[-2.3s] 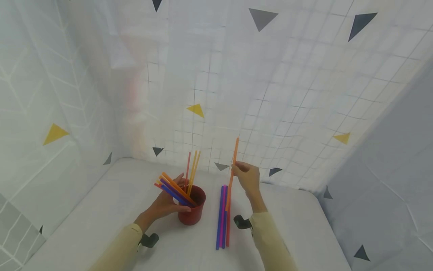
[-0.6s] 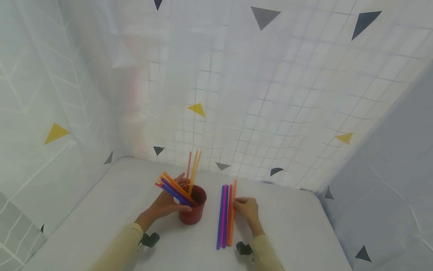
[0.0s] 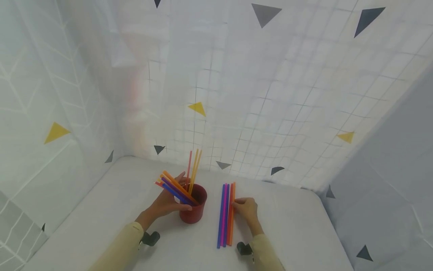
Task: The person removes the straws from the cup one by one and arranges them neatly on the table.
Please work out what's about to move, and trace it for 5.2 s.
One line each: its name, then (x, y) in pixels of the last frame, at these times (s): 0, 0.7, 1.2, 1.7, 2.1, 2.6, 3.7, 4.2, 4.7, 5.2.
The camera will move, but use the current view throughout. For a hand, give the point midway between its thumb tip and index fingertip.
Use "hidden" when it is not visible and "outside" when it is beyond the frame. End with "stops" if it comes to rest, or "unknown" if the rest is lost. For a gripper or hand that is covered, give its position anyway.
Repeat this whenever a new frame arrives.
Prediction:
blue straw: (180, 197) (180, 197) (180, 197) (180, 197) (180, 197) (180, 197) (178, 197) (178, 195) (181, 192) (191, 182)
right hand: (238, 203) (238, 204) (238, 204) (239, 198) (227, 186) (206, 183) (184, 199) (183, 199) (185, 195) (193, 181)

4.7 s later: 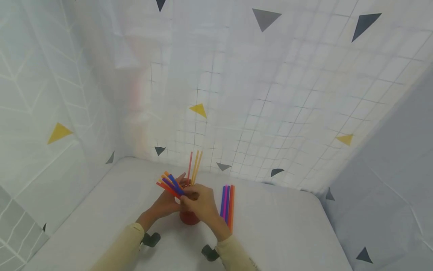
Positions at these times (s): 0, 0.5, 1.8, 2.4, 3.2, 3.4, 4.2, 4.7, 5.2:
blue straw: (181, 192) (191, 181) (233, 184) (239, 205) (238, 214) stops
right hand: (186, 194) (194, 181) (238, 173) (245, 191) (243, 201) (242, 203) (241, 204) (240, 197) (224, 187)

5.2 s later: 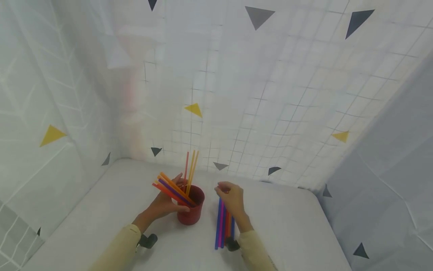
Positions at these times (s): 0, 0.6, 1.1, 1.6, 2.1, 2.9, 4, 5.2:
red straw: (176, 196) (176, 196) (174, 195) (173, 195) (173, 195) (181, 182) (226, 169) (240, 208)
right hand: (221, 186) (194, 187) (180, 198) (179, 198) (179, 197) (185, 182) (231, 156) (246, 194)

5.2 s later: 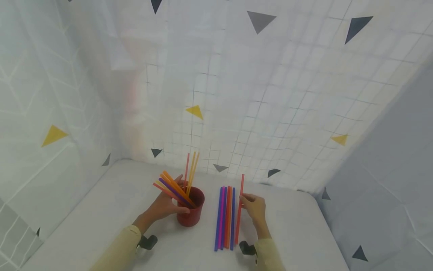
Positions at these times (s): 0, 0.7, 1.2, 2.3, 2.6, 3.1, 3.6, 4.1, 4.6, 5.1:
red straw: (239, 209) (238, 217) stops
right hand: (246, 195) (243, 204) (242, 205) (242, 205) (242, 206) (241, 196) (218, 176) (192, 183) (184, 188) (184, 191)

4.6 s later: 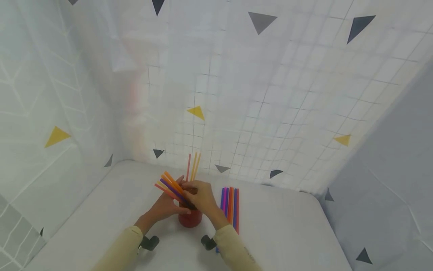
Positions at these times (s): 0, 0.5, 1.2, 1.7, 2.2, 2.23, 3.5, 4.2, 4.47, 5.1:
orange straw: (181, 190) (180, 190) (181, 189) (186, 176) (201, 160) (202, 159) (239, 189) (244, 212) (243, 216) (241, 220)
right hand: (186, 189) (185, 191) (185, 190) (191, 178) (206, 161) (207, 160) (245, 181) (250, 202) (249, 207) (247, 210)

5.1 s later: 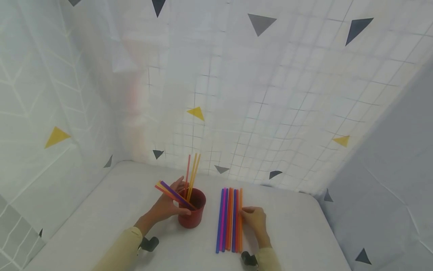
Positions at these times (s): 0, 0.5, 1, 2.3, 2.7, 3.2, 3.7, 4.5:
right hand: (247, 210) (246, 211) (246, 211) (219, 182) (197, 186) (187, 198) stops

